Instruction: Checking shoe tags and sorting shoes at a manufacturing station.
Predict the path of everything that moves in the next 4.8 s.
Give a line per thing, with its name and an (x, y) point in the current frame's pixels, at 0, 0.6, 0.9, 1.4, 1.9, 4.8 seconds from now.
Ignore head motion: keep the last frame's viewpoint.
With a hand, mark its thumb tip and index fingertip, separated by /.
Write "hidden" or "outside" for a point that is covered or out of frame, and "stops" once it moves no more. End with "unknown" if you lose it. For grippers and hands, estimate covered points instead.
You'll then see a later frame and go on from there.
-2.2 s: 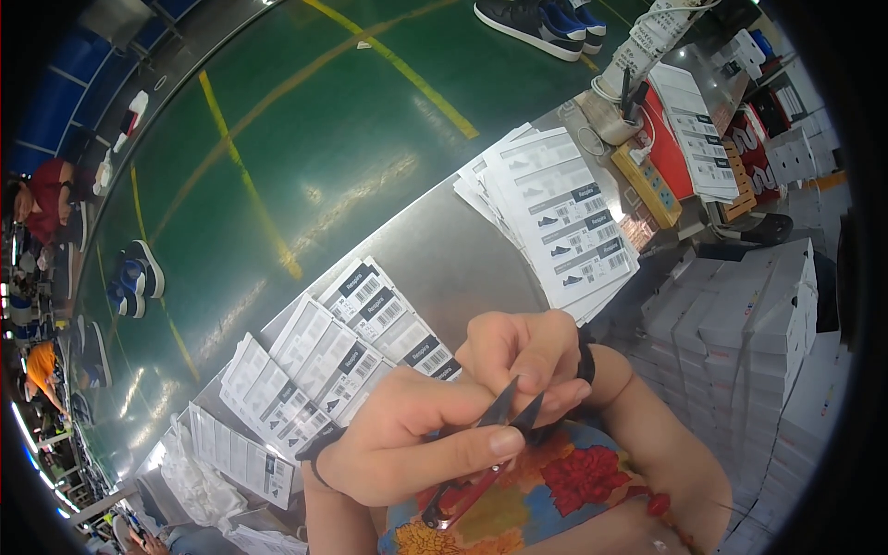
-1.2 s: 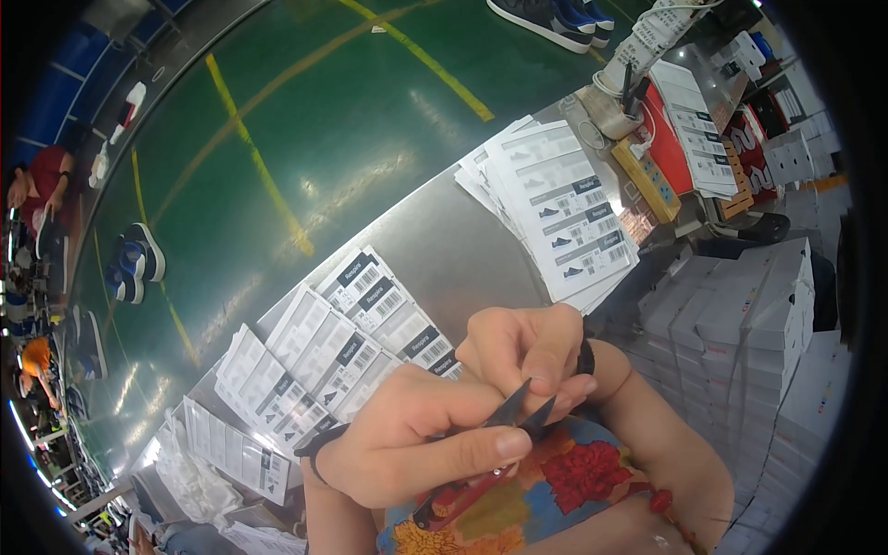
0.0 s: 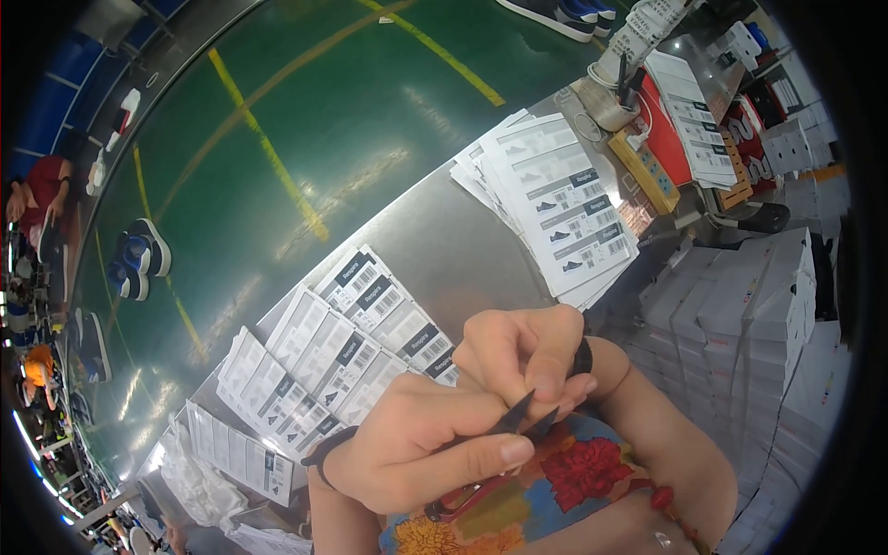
red-handled thread snips: (494, 450) (504, 448) (502, 445) (506, 444) (449, 330) hidden
left hand: (528, 452)/(510, 461) (522, 478)/(495, 469) (523, 473)/(500, 470) (525, 463)/(492, 470) (428, 308)/(447, 315) (374, 402)/(314, 353)
right hand: (540, 392)/(572, 402) (549, 403)/(577, 407) (552, 404)/(579, 410) (540, 416)/(577, 408) (535, 291)/(524, 287) (507, 303)/(494, 182)

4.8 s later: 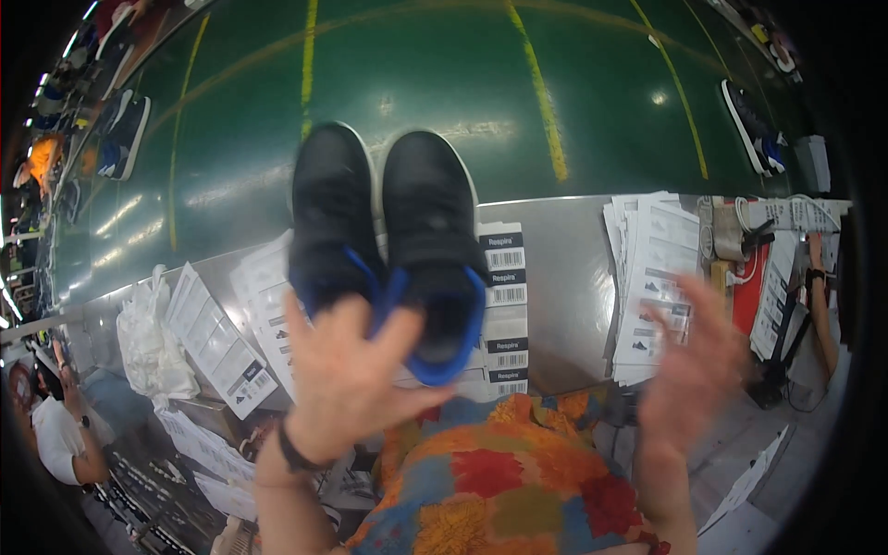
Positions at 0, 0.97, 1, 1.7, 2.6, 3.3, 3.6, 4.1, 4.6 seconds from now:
pair of black and blue sneakers: (386, 250) (489, 321) (490, 316) (479, 286) (527, 297) (511, 258) (477, 119) stops
left hand: (439, 384)/(414, 307) (454, 264)/(434, 252) (456, 255)/(434, 248) (445, 358)/(452, 331) (403, 335)/(372, 208) (444, 241)/(441, 173) (371, 106)/(374, 77) (434, 284)/(427, 219) (380, 312)/(369, 289)
right hand: (675, 394)/(691, 275) (522, 239)/(523, 235) (521, 231)/(521, 231) (516, 362)/(519, 331) (590, 309)/(590, 219) (570, 235)/(558, 187) (548, 143)/(547, 113) (558, 259)/(573, 259) (536, 290)/(555, 275)

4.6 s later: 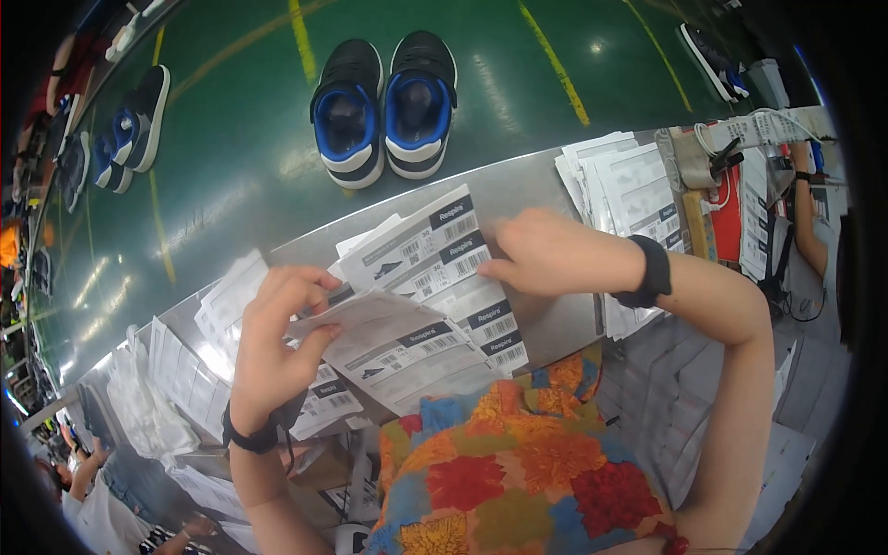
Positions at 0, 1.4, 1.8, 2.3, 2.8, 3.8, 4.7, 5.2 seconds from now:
pair of black and blue sneakers: (384, 108) (384, 108) (384, 108) (424, 79) (494, 12) (526, 27) stops
pair of black and blue sneakers: (132, 128) (132, 128) (132, 128) (132, 128) (132, 128) (273, 240) (379, 335) (380, 318)
label sheet with several stickers: (423, 264) (480, 285) (407, 321) (402, 306) (422, 312) stops
shoe barcode sticker: hidden (512, 265) (690, 321) (465, 71) outside outside stops
left hand: (331, 333)/(311, 314) (462, 354)/(469, 324) (373, 340)/(375, 315) (376, 349)/(334, 304) (283, 316)/(242, 264) (325, 391)/(281, 366) (287, 289)/(279, 278) (299, 235)/(288, 232)
right hand: (485, 269)/(503, 249) (586, 258)/(601, 206) (694, 173)/(681, 173) (423, 158)/(431, 95) (486, 75)/(489, 39) (455, 429)/(435, 254) (385, 239)/(380, 224) (353, 189)/(354, 183)

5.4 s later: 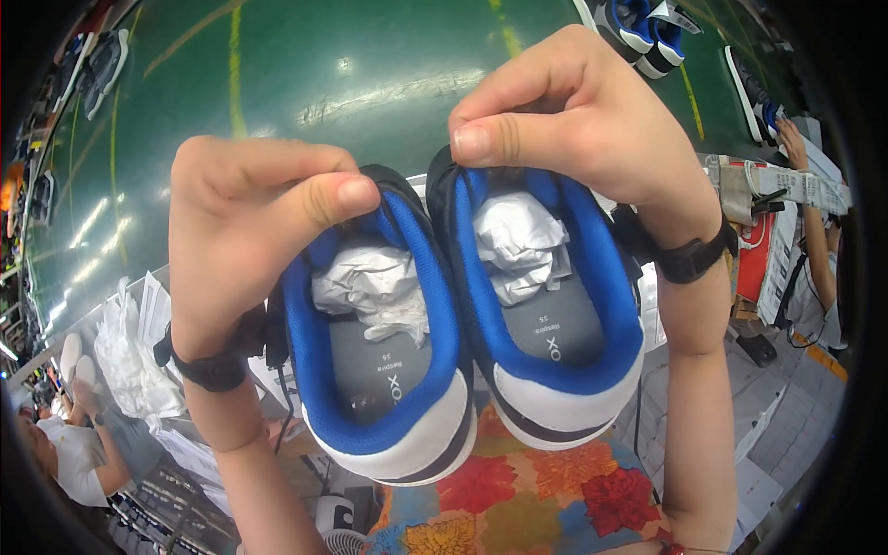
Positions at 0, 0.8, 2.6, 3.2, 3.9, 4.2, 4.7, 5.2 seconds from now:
pair of black and blue sneakers: (458, 319) (450, 281) (466, 30) (477, 35) stops
nearly empty label sheet: (188, 357) (188, 357) (188, 357) (206, 345) (183, 355) (191, 323) (210, 315) hidden
shoe barcode sticker: hidden hidden (243, 396) (252, 383) (332, 414) (362, 369) (466, 429) outside
left hand: (374, 190)/(361, 187) (409, 348)/(397, 261) (456, 82)/(394, 42) (223, 382)/(205, 396) (249, 445)/(213, 400) (278, 406)/(239, 371) (212, 379)/(199, 345) (224, 356)/(214, 366)
right hand: (457, 149)/(452, 141) (535, 332)/(529, 241) (553, 52)/(557, 15) (619, 129)/(616, 79) (399, 399)/(368, 349) (446, 370)/(431, 348) (555, 376)/(547, 360) outside

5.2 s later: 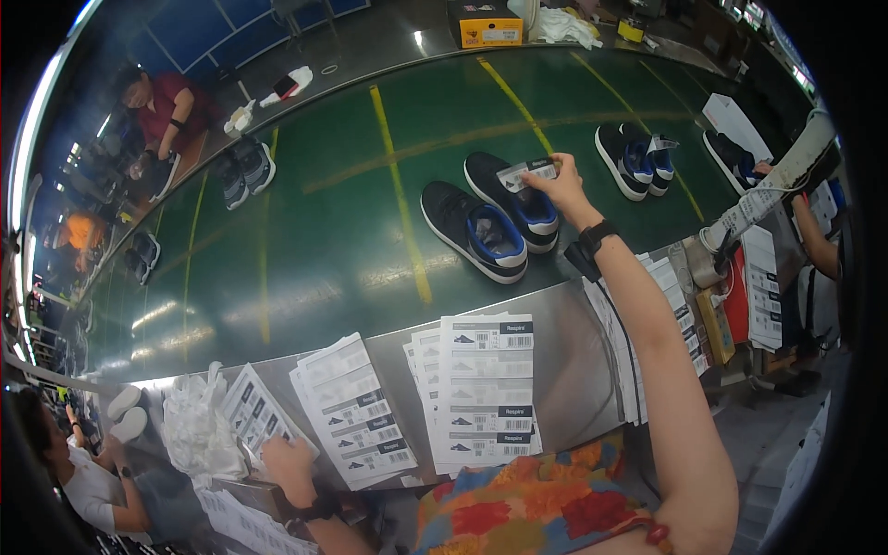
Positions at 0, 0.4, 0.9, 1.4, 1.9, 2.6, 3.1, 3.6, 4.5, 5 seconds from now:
pair of black and blue sneakers: (490, 215) (494, 212) (530, 208) (613, 156) stops
shoe barcode sticker: (527, 173) (663, 96) stops
left hand: (294, 442)/(283, 449) (332, 404)/(326, 393) (402, 276)/(406, 275) (445, 241)/(448, 241) (497, 305)/(516, 309) (485, 307)/(525, 331) (489, 309)/(529, 336) (483, 306)/(541, 328) (490, 309)/(534, 334) (484, 310)/(527, 334)
right hand: (521, 177)/(555, 156) (525, 276)/(526, 239) (527, 266)/(532, 232) (483, 426)/(464, 391) (510, 385)/(509, 355) (500, 358)/(504, 334) (509, 358)/(514, 344) (485, 376)/(511, 344) (490, 369)/(519, 343) (501, 360)/(511, 336)

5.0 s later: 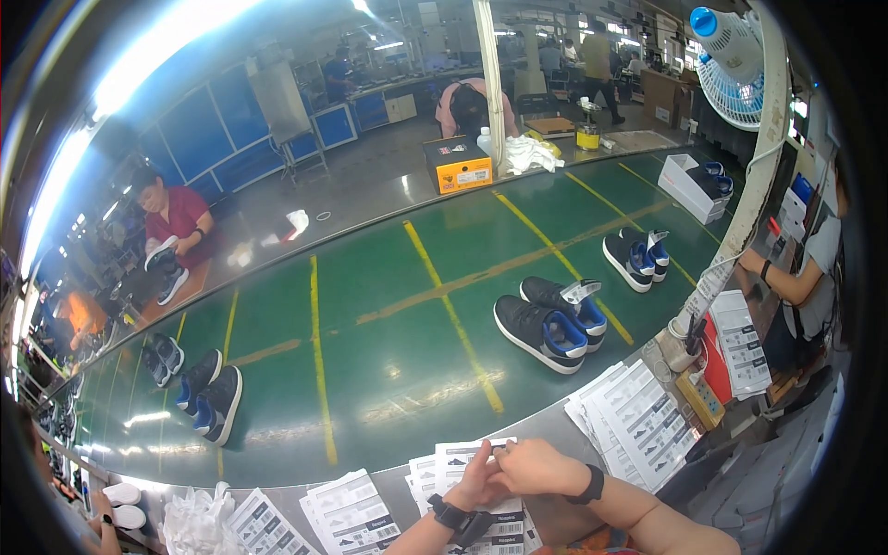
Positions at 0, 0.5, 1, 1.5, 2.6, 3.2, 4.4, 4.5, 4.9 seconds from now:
pair of black and blue sneakers: hidden hidden hidden hidden (208, 545) (208, 545) (195, 512) (218, 487) (484, 489)
left hand: (479, 440)/(522, 454) (482, 438)/(534, 451) (482, 436)/(539, 448) (484, 442)/(520, 451) (489, 451)/(538, 465) (514, 436)/(549, 443) (178, 532)/(169, 520) (199, 529)/(187, 523) (500, 528)/(487, 538)
right hand: (497, 480)/(505, 459) (512, 472)/(513, 462) (482, 503)/(505, 474) (499, 484)/(504, 466) (517, 473)/(511, 469) (535, 457)/(526, 441) (546, 480)/(540, 458) (529, 509)/(518, 472) (512, 532)/(527, 464)

